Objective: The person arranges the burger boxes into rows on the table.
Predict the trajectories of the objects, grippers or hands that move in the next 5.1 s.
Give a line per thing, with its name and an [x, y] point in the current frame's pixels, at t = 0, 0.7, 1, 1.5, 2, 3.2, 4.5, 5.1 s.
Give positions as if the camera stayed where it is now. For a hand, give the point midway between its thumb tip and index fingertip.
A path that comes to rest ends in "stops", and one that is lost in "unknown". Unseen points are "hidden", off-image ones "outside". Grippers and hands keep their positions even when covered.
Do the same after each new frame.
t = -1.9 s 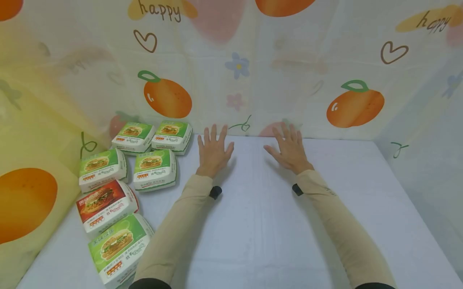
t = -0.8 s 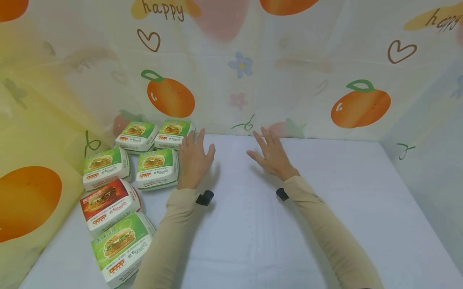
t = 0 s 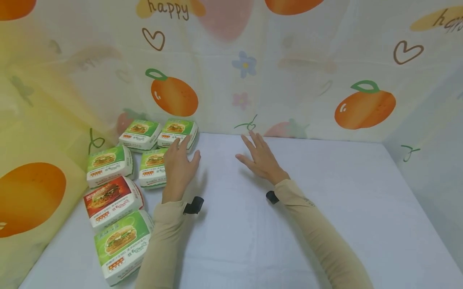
green and white burger box: [158, 167] [158, 167] [158, 167] [161, 167] [163, 167] [181, 167] [217, 159] [228, 162]
left hand: [190, 143] [173, 151] [165, 154] [157, 159] [155, 163] [172, 164] [209, 160] [217, 166]
right hand: [236, 145] [223, 149] [215, 151] [202, 157] unknown

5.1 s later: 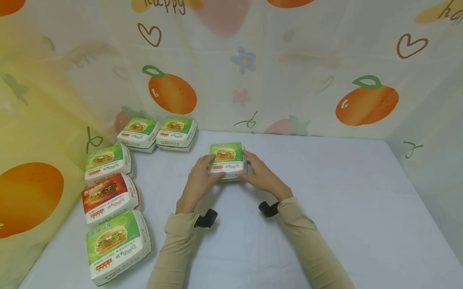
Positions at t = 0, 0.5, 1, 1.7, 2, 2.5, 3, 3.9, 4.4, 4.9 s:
green and white burger box: [227, 161] [230, 161] [246, 161] [269, 160] [278, 159] [291, 159] [299, 154] [312, 153] stops
left hand: [216, 164] [218, 164] [234, 164] [256, 163] [263, 162] [276, 163] [283, 158] [295, 157] [295, 156] [291, 154]
right hand: [236, 162] [238, 162] [254, 162] [277, 162] [285, 161] [299, 161] [308, 159] [321, 157] [323, 156] [329, 154]

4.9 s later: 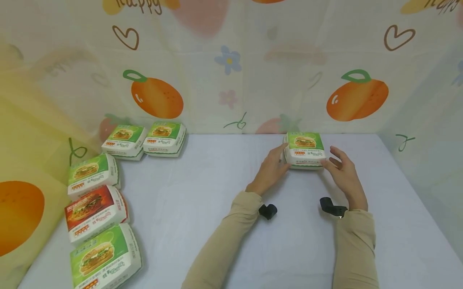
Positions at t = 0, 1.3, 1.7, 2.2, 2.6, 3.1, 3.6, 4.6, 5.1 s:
left hand: [283, 154] [247, 161] [236, 162] [217, 171] [203, 176] [191, 182] [172, 191] [141, 215] [119, 233]
right hand: [321, 151] [293, 149] [279, 153] [266, 158] [256, 162] [246, 167] [230, 176] [196, 194] [173, 210]

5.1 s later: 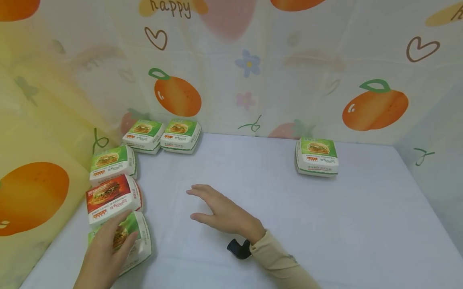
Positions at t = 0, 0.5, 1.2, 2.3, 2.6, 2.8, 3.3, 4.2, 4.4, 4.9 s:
green and white burger box: [120, 245] [120, 245] [125, 245] [153, 232] [164, 227] [173, 222] [188, 211] [212, 189] [217, 184] [227, 179]
left hand: [134, 220] [121, 227] [109, 236] [141, 230] [151, 226] [161, 225] [176, 219] [198, 196] [205, 192] [214, 187]
right hand: [185, 203] [156, 225] [145, 241] [168, 224] [177, 218] [186, 215] [200, 207] [222, 189] [228, 186] [238, 182]

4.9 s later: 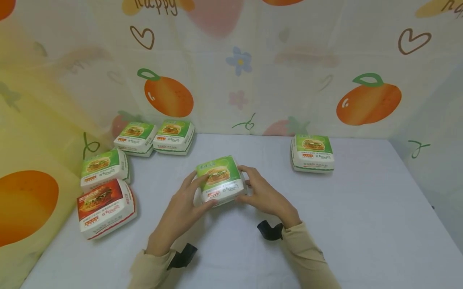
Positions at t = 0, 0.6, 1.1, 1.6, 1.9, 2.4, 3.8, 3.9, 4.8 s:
green and white burger box: [221, 181] [232, 173] [240, 170] [247, 167] [250, 168] [255, 164] [266, 150] stops
left hand: [209, 188] [220, 181] [229, 177] [236, 173] [239, 172] [241, 168] [249, 154] stops
right hand: [233, 182] [244, 176] [252, 173] [258, 171] [260, 171] [265, 168] [271, 162] [272, 162] unknown

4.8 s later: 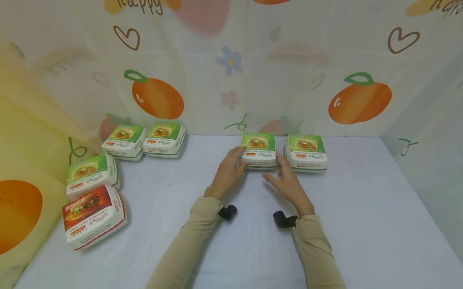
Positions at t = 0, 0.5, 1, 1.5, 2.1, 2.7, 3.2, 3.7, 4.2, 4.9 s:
left hand: [242, 155] [241, 155] [234, 160] [220, 163] [201, 166] [181, 171] [162, 176] [145, 182] [125, 187] [99, 197]

